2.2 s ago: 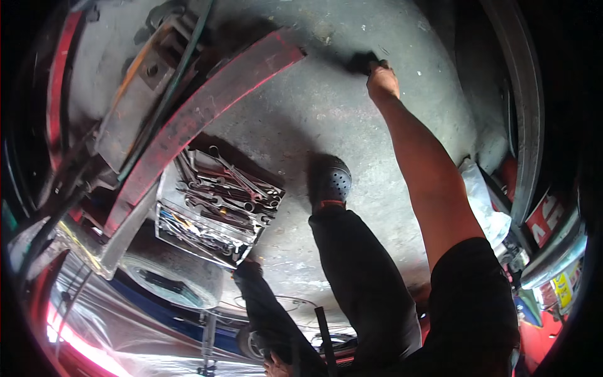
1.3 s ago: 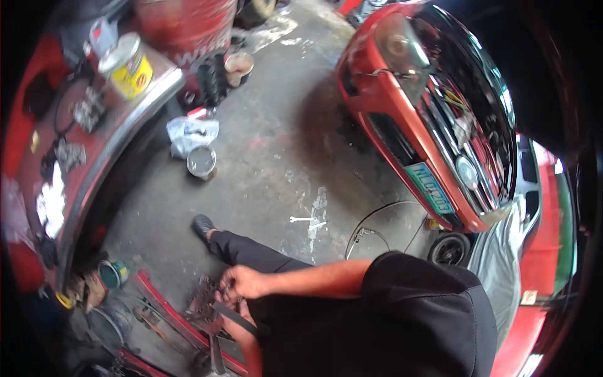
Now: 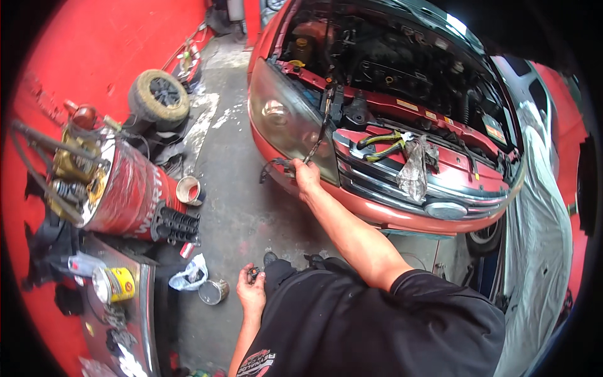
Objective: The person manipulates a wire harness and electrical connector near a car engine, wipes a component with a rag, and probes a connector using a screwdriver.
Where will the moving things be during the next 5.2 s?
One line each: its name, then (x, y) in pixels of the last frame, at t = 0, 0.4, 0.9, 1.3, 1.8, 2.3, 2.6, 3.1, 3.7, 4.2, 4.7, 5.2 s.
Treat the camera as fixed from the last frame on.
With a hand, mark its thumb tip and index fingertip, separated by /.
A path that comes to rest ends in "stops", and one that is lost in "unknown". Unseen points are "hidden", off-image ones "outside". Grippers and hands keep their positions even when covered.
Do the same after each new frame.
small black electrical connector with orange tab: (253, 273) (239, 243) (311, 207) (345, 183) (330, 140) (368, 134) (397, 138) (425, 127) (426, 127) (414, 131) (414, 134) (409, 136)
black wire harness with bracket: (320, 132) (410, 126) (430, 131) (430, 136) (430, 137) (430, 133) (429, 131) (423, 106) (425, 109) (413, 110) (409, 116) (405, 121)
left hand: (260, 274)/(252, 265) (247, 245)/(241, 235) (320, 209)/(312, 199) (354, 187)/(344, 173) (338, 148)/(331, 133) (375, 142)/(368, 124) (403, 143)/(394, 129) (428, 133)/(419, 121) (431, 132)/(419, 122) (420, 136)/(409, 126) (419, 141)/(407, 127) (416, 144)/(403, 131)
right hand: (292, 161)/(294, 164) (409, 122)/(402, 124) (441, 129)/(432, 130) (438, 139)/(434, 141) (466, 142)/(465, 139) (442, 131)/(440, 122) (438, 122)/(433, 121) (429, 110)/(426, 109) (428, 114)/(427, 114) (420, 117)/(419, 116) (421, 120)/(420, 119) (417, 125)/(418, 122)

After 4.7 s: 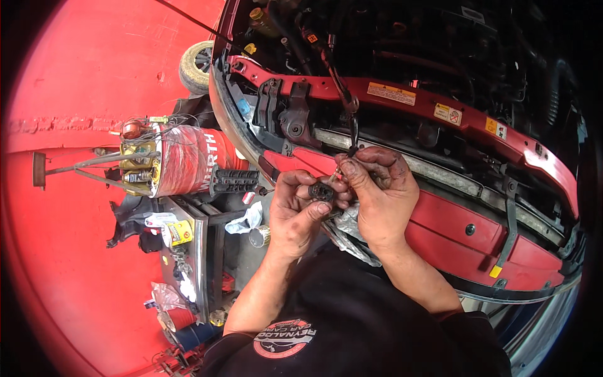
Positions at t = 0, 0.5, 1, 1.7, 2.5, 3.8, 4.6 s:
small black electrical connector with orange tab: (322, 192) (318, 191) (316, 195) (319, 196) (319, 192) (329, 184) (349, 178)
black wire harness with bracket: (353, 137) (352, 142) (348, 141) (346, 142) (344, 142) (342, 143) (357, 145)
left hand: (327, 208)/(310, 178) (330, 207)/(304, 183) (328, 209)/(305, 187) (328, 210)/(306, 188) (329, 207)/(305, 186) (335, 193)/(315, 183) (349, 197)/(339, 166)
right hand: (348, 163)/(361, 154) (344, 170)/(357, 158) (340, 168)/(353, 158) (341, 168)/(352, 159) (337, 171)/(348, 161) (339, 165)/(352, 154) (362, 204)/(373, 181)

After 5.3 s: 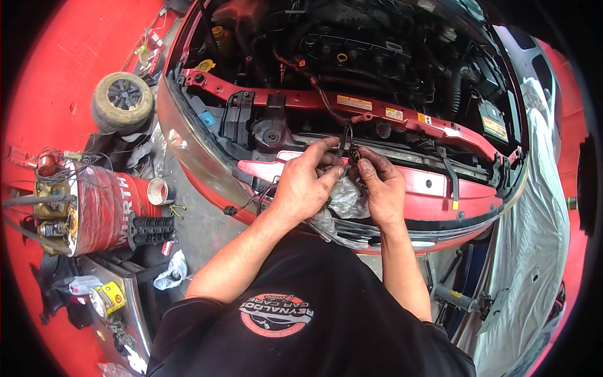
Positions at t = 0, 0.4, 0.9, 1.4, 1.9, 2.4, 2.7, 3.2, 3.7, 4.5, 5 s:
small black electrical connector with orange tab: (352, 155) (350, 165) (368, 161) (373, 157) stops
black wire harness with bracket: (345, 139) (349, 145) (341, 168) (334, 167) (328, 169) (335, 162) (338, 163) (336, 166) (331, 175) (332, 180) (337, 178)
left hand: (337, 170)/(334, 141) (335, 164)/(340, 149) (350, 158)/(364, 150) (356, 160)/(361, 154) (357, 162)/(360, 157) (363, 150)/(368, 145) (362, 151)/(358, 149) (360, 155)/(364, 150) (355, 159)/(361, 153) stops
right hand: (359, 163)/(358, 151) (350, 180)/(357, 161) (367, 168)/(360, 157) (377, 167)/(371, 158) (375, 167)/(368, 161) (377, 165)/(368, 156) (375, 165)/(365, 158) (375, 163)/(362, 163) (375, 162)/(364, 158) stops

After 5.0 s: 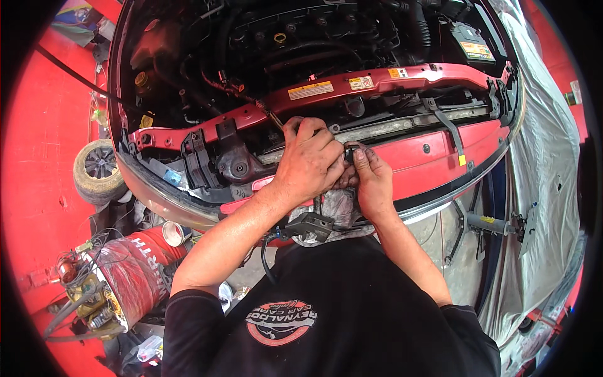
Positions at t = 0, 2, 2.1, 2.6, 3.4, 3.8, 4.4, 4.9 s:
small black electrical connector with orange tab: (351, 154) hidden hidden hidden (376, 127) (376, 127) (368, 124) (364, 130)
black wire harness with bracket: (318, 203) (357, 175) (357, 175) (357, 175) (357, 175) (357, 175) (355, 166) (354, 170)
dirty gray rag: (338, 209) (434, 226) (428, 237) (198, 264) (246, 186) (338, 189) (429, 181) (434, 178)
left hand: (337, 160)/(337, 152) (396, 253)/(403, 217) (415, 261)/(418, 216) (148, 281)/(144, 226) (244, 200)/(225, 180) (367, 244)/(378, 209) (356, 129)/(352, 117) (352, 133)/(350, 124)
right hand: (356, 151)/(345, 147) (462, 232)/(457, 200) (442, 275)/(440, 204) (401, 159)/(412, 134) (365, 137)/(378, 111) (389, 191)/(381, 163) (399, 172)/(418, 136) (366, 140)/(367, 124)

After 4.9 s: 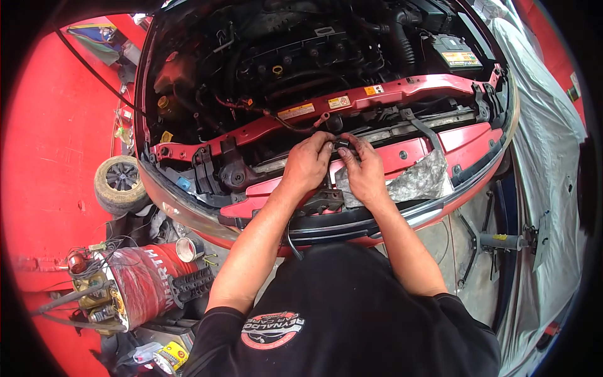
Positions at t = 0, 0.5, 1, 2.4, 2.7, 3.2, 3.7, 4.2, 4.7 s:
small black electrical connector with orange tab: (341, 143) (339, 144) (336, 145) (315, 150) (316, 151) (320, 150) (316, 153) (319, 151) (323, 152)
black wire harness with bracket: (328, 175) (328, 173) (329, 176) (317, 185) (319, 185) stops
dirty gray rag: (407, 181) (407, 181) (407, 181) (407, 181) (407, 181) (390, 175) (388, 170) (395, 170) (399, 170)
left hand: (330, 146)/(330, 139) (328, 146)/(329, 140) (326, 149)/(326, 144) (311, 155)/(314, 147) (311, 157)/(315, 149) (317, 153)/(321, 150) (315, 155)/(317, 149) (316, 153)/(321, 151) (318, 155)/(322, 150)
right hand: (341, 151)/(343, 137) (343, 151)/(343, 137) (341, 152)/(339, 137) (309, 165)/(313, 140) (310, 166)/(314, 139) (359, 181)/(363, 154) (334, 185)/(326, 158) (365, 180)/(371, 154) (369, 178)/(377, 157)

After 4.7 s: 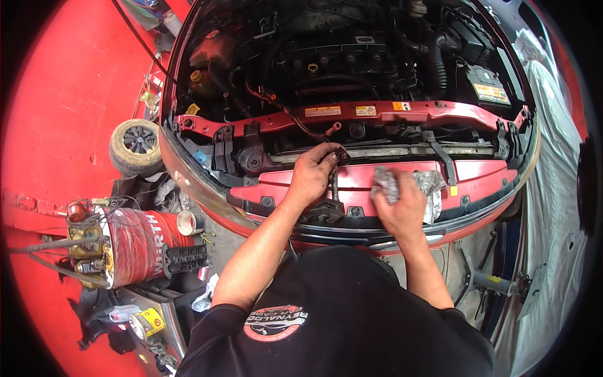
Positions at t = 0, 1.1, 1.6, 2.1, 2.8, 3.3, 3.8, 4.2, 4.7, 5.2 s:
dirty gray rag: (410, 187) (434, 179) (262, 343) (293, 327) outside (324, 376) (241, 346) (207, 292) (233, 280) (228, 282)
left hand: (336, 156)/(341, 152) (249, 281)/(222, 267) (287, 347)/(281, 331) (318, 339)/(309, 335) outside outside (228, 351)/(221, 346) (200, 297)/(195, 292) (208, 262)/(207, 264) (215, 237)/(213, 237)
right hand: (379, 189)/(391, 170) (451, 165)/(461, 159) outside/(270, 375) (310, 329)/(293, 317) (315, 366)/(289, 372) outside/(288, 371) (242, 343)/(231, 340) (197, 291)/(200, 292) (224, 272)/(225, 272) (217, 271)/(221, 272)

